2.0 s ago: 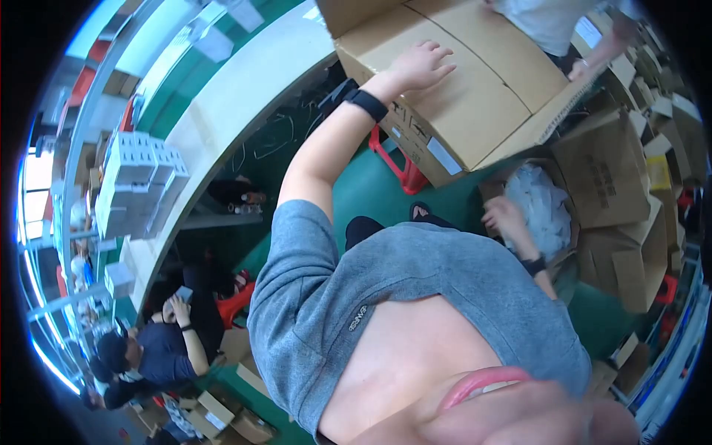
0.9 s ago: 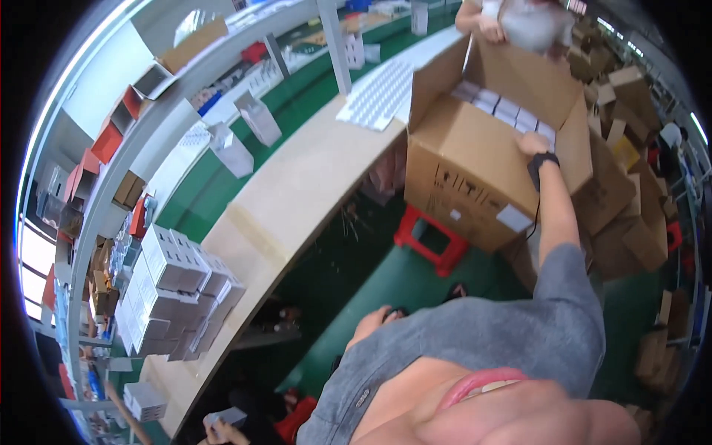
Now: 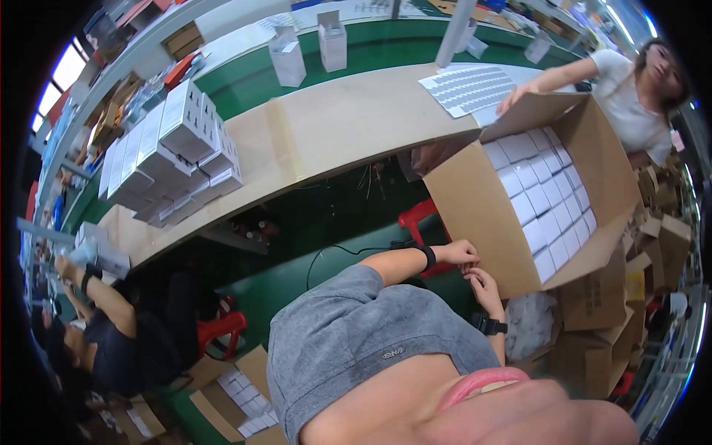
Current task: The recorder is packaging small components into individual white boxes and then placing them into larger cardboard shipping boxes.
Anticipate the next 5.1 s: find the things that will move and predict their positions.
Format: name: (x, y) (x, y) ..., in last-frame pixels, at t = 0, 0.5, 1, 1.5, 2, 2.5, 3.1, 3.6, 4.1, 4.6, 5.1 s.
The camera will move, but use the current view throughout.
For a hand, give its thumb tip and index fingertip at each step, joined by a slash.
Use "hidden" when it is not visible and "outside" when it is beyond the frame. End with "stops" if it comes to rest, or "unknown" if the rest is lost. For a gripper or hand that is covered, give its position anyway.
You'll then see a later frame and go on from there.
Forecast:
large cardboard shipping carton: (534, 200) (544, 191) (550, 164) (533, 110) (571, 192) (602, 208) (627, 194) (626, 190) (622, 196) (582, 199) hidden
left hand: (480, 258)/(474, 267) (470, 254)/(463, 263) (516, 187)/(518, 183) (480, 163)/(486, 143) (539, 158)/(531, 130) (529, 192)/(519, 182) (567, 207)/(545, 177) (539, 197)/(528, 169) (471, 258)/(462, 260) (450, 276)/(437, 275) (438, 337)/(433, 345)
right hand: (472, 279)/(471, 274) (499, 217)/(507, 205) (486, 194)/(489, 185) (540, 180)/(529, 181) (635, 224)/(644, 218) (644, 231)/(660, 218) (647, 251)/(655, 264) (646, 255)/(652, 260) (581, 309)/(587, 315) (541, 280)/(545, 271) (465, 225)/(455, 219)

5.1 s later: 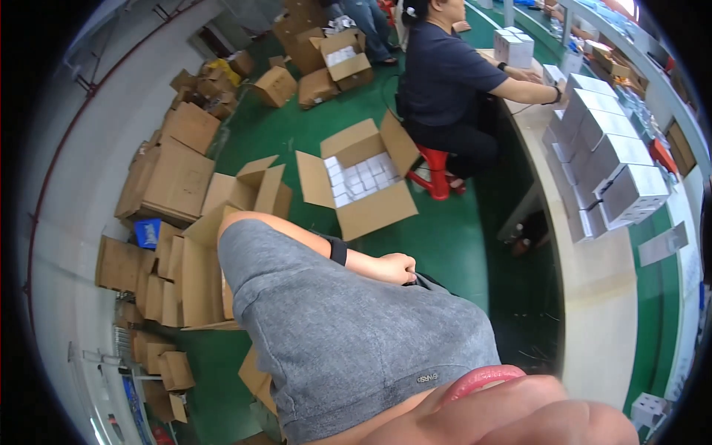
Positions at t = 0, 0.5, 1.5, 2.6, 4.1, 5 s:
left hand: (417, 280)/(409, 277) (389, 277)/(385, 268) (414, 278)/(418, 279) (429, 276)/(419, 279) (488, 236)/(483, 232) (523, 243)/(526, 248)
right hand: (472, 373)/(481, 368) (439, 364)/(446, 360) (448, 370)/(452, 368) (468, 362)/(471, 360) (534, 340)/(545, 341) (571, 346)/(577, 346)

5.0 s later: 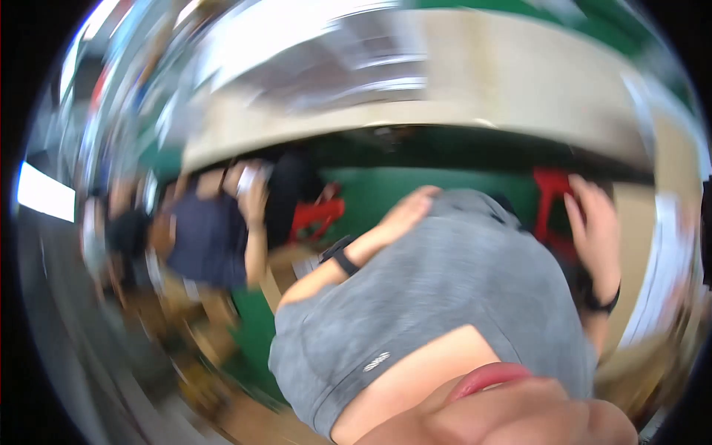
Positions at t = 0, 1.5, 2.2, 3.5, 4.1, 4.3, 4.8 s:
small white product box: hidden (642, 267) (680, 176) (624, 220) (631, 128) (620, 114) (622, 113)
left hand: (433, 205)/(436, 190) (620, 269)/(610, 268) (675, 209)/(679, 152) (616, 241)/(652, 199) (624, 156)/(626, 103) (615, 114)/(603, 100) (611, 91)/(608, 88)
right hand: (578, 203)/(580, 189) (634, 280)/(651, 264) unknown

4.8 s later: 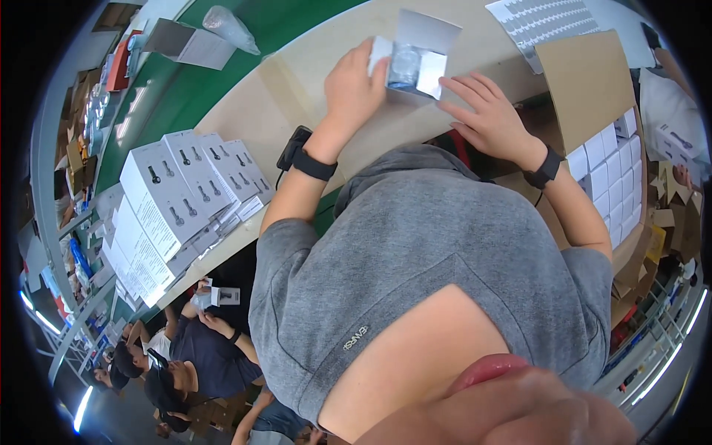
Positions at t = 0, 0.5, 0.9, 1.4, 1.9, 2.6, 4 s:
small white product box: (414, 72) (427, 75) (409, 73) (427, 78) (413, 79) (385, 67) (185, 40)
left hand: (386, 57)/(383, 53) (399, 73)/(417, 62) (394, 75)/(386, 73) (408, 93)/(414, 85) (413, 88)/(415, 72) (483, 89)/(468, 26) outside
right hand: (462, 118)/(442, 94) (464, 107)/(449, 90) (444, 78)/(442, 73) (460, 74)/(457, 69) (452, 71)/(430, 53) (523, 46)/(514, 23) (586, 148)/(597, 126)

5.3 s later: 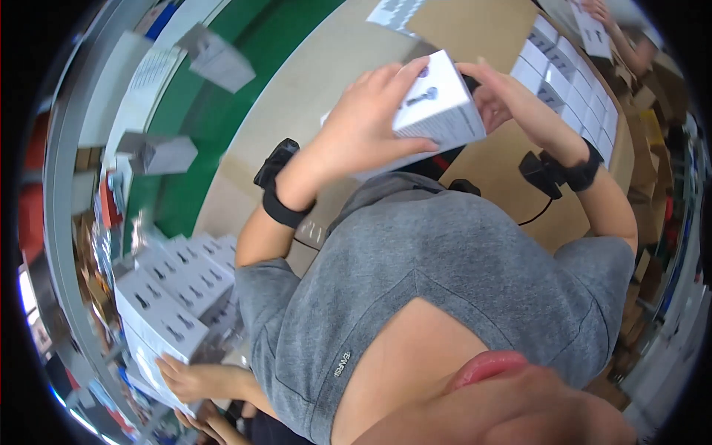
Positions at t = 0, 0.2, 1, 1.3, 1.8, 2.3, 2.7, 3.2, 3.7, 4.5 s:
small white product box: (417, 117) (352, 194) (342, 188) (326, 139) (311, 142) (316, 155) (317, 141) (368, 104) (353, 127) (388, 119)
left hand: (429, 146)/(424, 63) (406, 168)/(408, 98) (378, 178)/(378, 109) (354, 140)/(337, 103) (311, 109)/(312, 112) (353, 145)/(350, 132) (356, 141)/(352, 131) (341, 128)/(334, 129) (308, 117)/(300, 113) (361, 132)/(355, 116)
right hand: (475, 101)/(460, 64) (461, 140)/(431, 90) (450, 130)/(430, 94) (367, 69)/(356, 71) (378, 131)/(365, 126) (373, 130)/(357, 122) (367, 114)/(349, 101) (340, 85)/(336, 83) (335, 107)/(341, 100) (383, 113)/(374, 107)

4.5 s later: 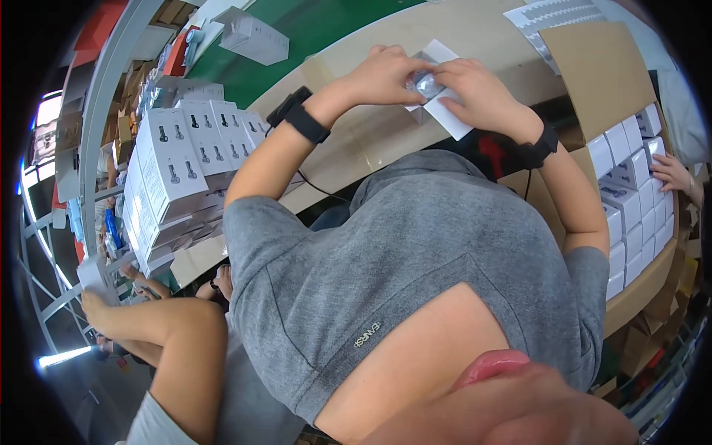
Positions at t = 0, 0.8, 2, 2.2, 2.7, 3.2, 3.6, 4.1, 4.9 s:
small white product box: (428, 86) (430, 93) (436, 51) (399, 34) (265, 31) (259, 34) stops
small white product box: hidden hidden hidden hidden (633, 171) (654, 171) (601, 91) (478, 130) (461, 139)
left hand: (421, 100)/(424, 83) (426, 125)/(422, 105) (440, 70)/outside (404, 36)/outside (275, 18)/(239, 39) (410, 42)/(411, 30) (569, 125)/(595, 51) (455, 134)/(508, 94) (442, 134)/(493, 120)
right hand: (448, 92)/(442, 82) (449, 88)/(435, 87) (505, 60)/(489, 27) (543, 9)/outside (625, 173)/(641, 152) (653, 184)/(674, 159) (627, 94)/(631, 65) (538, 163)/(539, 89) (516, 154)/(533, 117)

